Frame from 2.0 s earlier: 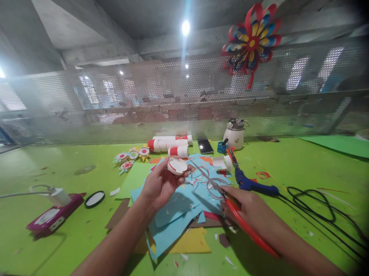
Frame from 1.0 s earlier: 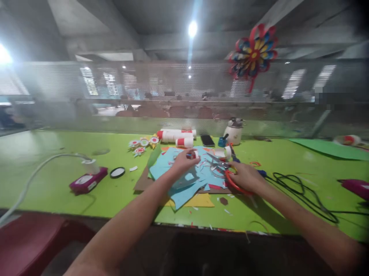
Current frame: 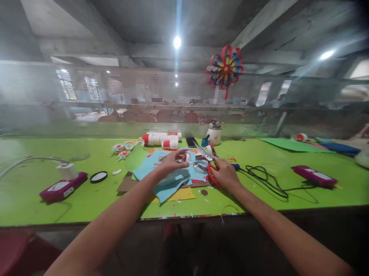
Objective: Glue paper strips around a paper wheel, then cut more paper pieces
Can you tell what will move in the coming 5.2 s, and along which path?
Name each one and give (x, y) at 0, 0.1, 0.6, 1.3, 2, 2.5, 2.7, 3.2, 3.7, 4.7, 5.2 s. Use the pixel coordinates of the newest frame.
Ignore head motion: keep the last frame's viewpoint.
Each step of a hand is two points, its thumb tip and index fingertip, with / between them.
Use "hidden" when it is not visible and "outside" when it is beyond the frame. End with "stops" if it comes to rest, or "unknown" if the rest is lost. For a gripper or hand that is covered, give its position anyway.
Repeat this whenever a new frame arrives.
white paper wheel with red pattern: (183, 159) (185, 160) (188, 161) (189, 159) (189, 158) (186, 156) (184, 153) (183, 149) (177, 149) (122, 169) (119, 171)
left hand: (190, 166)/(189, 152) (191, 167)/(190, 152) (192, 167)/(191, 153) (194, 164)/(192, 160) (193, 163)/(193, 154) (190, 162)/(185, 141) (189, 159)/(182, 139) (187, 155)/(182, 133) (182, 154)/(176, 134) (125, 170)/(122, 154) (123, 170)/(117, 159)

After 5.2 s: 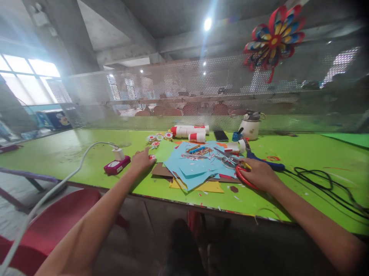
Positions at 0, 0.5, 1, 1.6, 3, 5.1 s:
red-handled scissors: (237, 164) (237, 165) (237, 164) (237, 165) (254, 153) (253, 154)
right hand: (240, 169)/(238, 162) (239, 169)/(239, 161) (240, 169)/(239, 161) (240, 169)/(239, 162) (254, 156)/(258, 150) (255, 154)/(259, 149)

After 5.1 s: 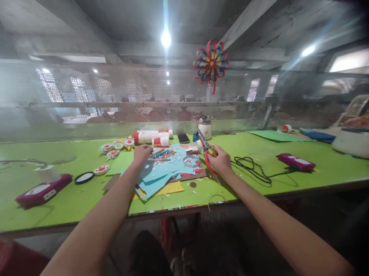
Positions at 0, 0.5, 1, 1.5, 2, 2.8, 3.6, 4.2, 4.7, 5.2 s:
red-handled scissors: (206, 150) (206, 151) (206, 154) (205, 154) (204, 154) (204, 153) (209, 152) (206, 153) (200, 157) (190, 154)
right hand: (208, 151)/(210, 146) (208, 153)/(210, 148) (208, 155)/(210, 150) (206, 156)/(207, 151) (205, 156)/(206, 151) (206, 155)/(207, 151) (209, 153)/(212, 149) (207, 154)/(209, 151) (201, 160)/(201, 153) (189, 155)/(188, 150)

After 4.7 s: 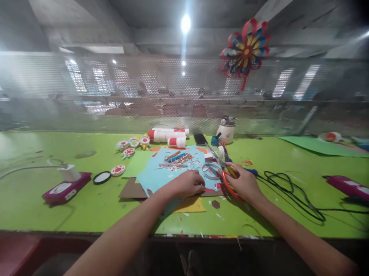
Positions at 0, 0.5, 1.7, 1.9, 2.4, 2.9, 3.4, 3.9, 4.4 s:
red-handled scissors: (224, 169) (211, 164) (224, 164) (226, 164) (229, 161) (221, 170) (222, 168) (224, 168) (230, 160)
left hand: (204, 188)/(205, 190) (202, 182)/(206, 184) (159, 158)/(156, 155) (158, 158)/(155, 156) (156, 157)/(157, 156) (157, 158)/(154, 154) (156, 157)/(153, 154) (153, 156)/(152, 153) (158, 152)/(158, 152)
right hand: (224, 173)/(224, 164) (211, 166)/(209, 158) unknown

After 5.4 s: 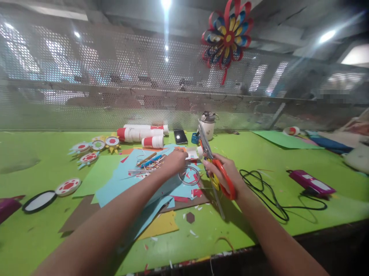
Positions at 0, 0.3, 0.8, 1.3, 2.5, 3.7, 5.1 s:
red-handled scissors: (212, 159) (211, 161) (192, 189) (190, 188) hidden (193, 191) (191, 191)
small red paper piece: hidden (184, 151) (149, 143) (153, 148) (162, 154) stops
left hand: (191, 161)/(189, 157) (184, 151)/(183, 151) (148, 148)/(145, 151) (151, 153)/(148, 155) (159, 159)/(156, 163) (160, 161)/(156, 164) (161, 161)/(159, 165)
right hand: (202, 162)/(202, 156) (201, 164)/(199, 158) (184, 195)/(182, 194) (182, 194)/(177, 194) unknown

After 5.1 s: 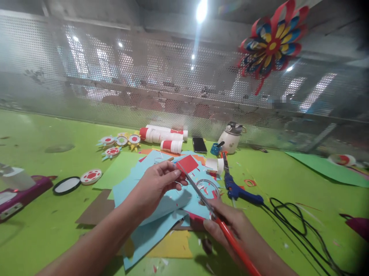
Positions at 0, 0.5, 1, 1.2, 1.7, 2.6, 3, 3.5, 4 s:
right hand: (201, 220)/(197, 217) (202, 221)/(199, 220) (204, 220)/(199, 224) (204, 218)/(196, 220) (206, 218)/(196, 219) (207, 217)/(198, 224) (207, 218)/(193, 211) (206, 217)/(194, 218) (206, 218)/(194, 218)

